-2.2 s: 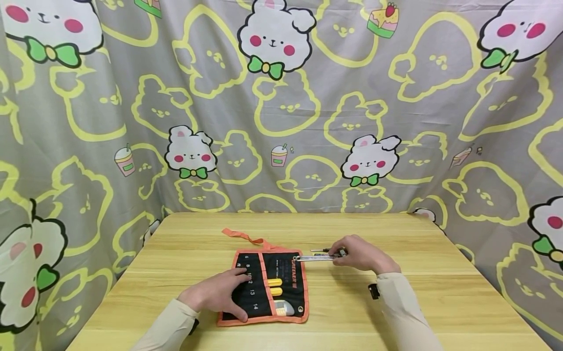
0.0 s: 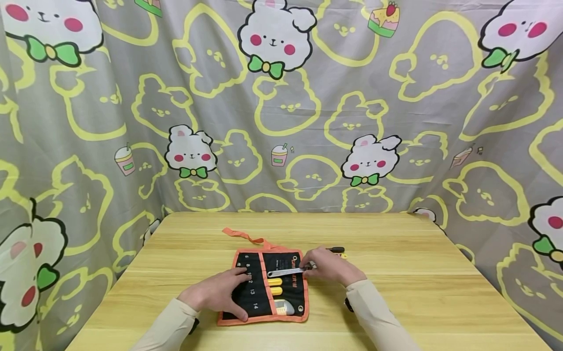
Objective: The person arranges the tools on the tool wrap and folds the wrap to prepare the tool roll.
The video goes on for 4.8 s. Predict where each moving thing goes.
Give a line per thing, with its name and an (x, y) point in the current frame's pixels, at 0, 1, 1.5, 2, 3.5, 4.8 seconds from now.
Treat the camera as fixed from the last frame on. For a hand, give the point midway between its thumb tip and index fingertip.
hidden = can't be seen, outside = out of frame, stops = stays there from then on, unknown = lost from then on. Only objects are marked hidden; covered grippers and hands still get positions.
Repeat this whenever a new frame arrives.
silver adjustable wrench: (292, 271) (288, 272) (287, 273) (290, 273) (283, 273) (278, 274)

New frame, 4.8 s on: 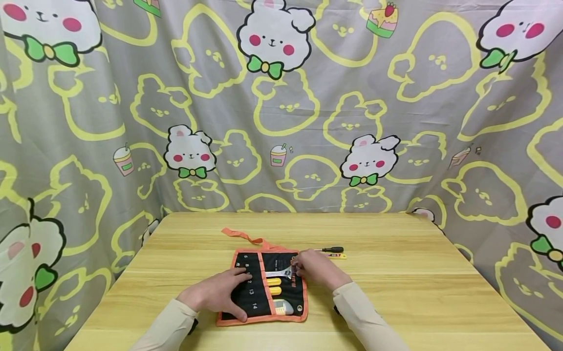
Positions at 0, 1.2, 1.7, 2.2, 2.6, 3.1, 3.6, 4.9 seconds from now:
right hand: (296, 274) (288, 276) (286, 275) (286, 274) (286, 274) (286, 273) (287, 270) (318, 251)

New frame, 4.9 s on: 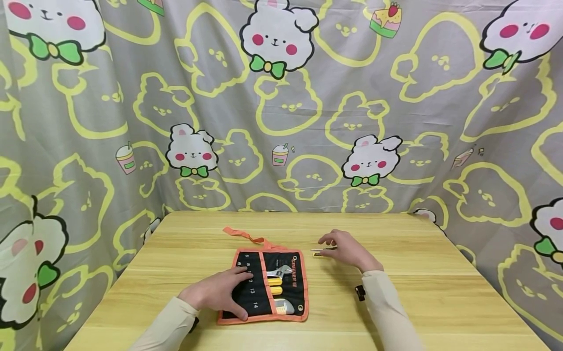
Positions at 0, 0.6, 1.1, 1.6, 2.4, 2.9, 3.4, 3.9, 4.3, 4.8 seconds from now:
yellow utility knife: (319, 254) (326, 255) (325, 256) (326, 259) (327, 260) (325, 260) (319, 252) (311, 249) (302, 251) (292, 256)
right hand: (320, 251) (333, 258) (335, 262) (335, 264) (336, 264) (334, 263) (328, 255) (319, 252) (313, 254) (300, 259)

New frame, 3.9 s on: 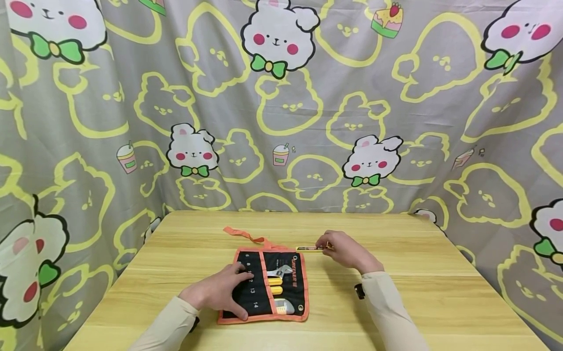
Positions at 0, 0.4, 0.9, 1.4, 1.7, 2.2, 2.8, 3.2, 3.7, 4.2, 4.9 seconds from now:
yellow utility knife: (311, 249) (302, 251) (292, 257) (286, 261) (282, 262) (280, 263) (279, 263) stops
right hand: (320, 252) (313, 254) (301, 259) (293, 263) (289, 264) (283, 268) (285, 265) (284, 265) (280, 265) (287, 262) (281, 264)

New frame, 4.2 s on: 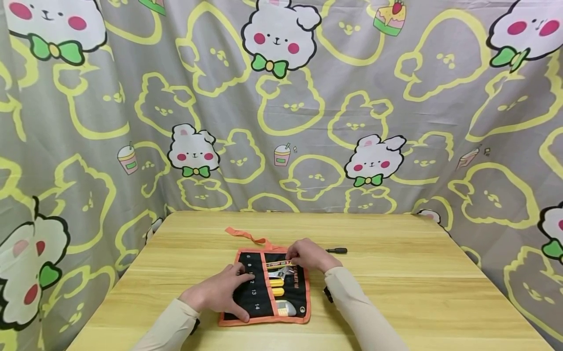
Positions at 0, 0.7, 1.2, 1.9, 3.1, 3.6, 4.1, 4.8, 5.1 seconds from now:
right hand: (288, 263) (283, 265) (276, 267) (270, 268) (266, 268) (279, 261) (301, 255) (336, 244) (337, 250)

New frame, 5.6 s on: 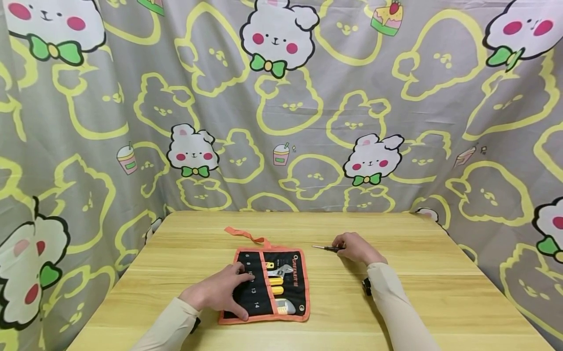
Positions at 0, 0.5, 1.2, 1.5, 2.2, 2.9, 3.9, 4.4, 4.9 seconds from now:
black-handled screwdriver: (331, 249) (329, 248) (327, 244) (326, 240) (319, 233) (301, 242) (285, 252) (281, 254) (278, 255)
right hand: (336, 253) (335, 253) (332, 247) (330, 244) (325, 237) (306, 245) (289, 256) (285, 257) (281, 258)

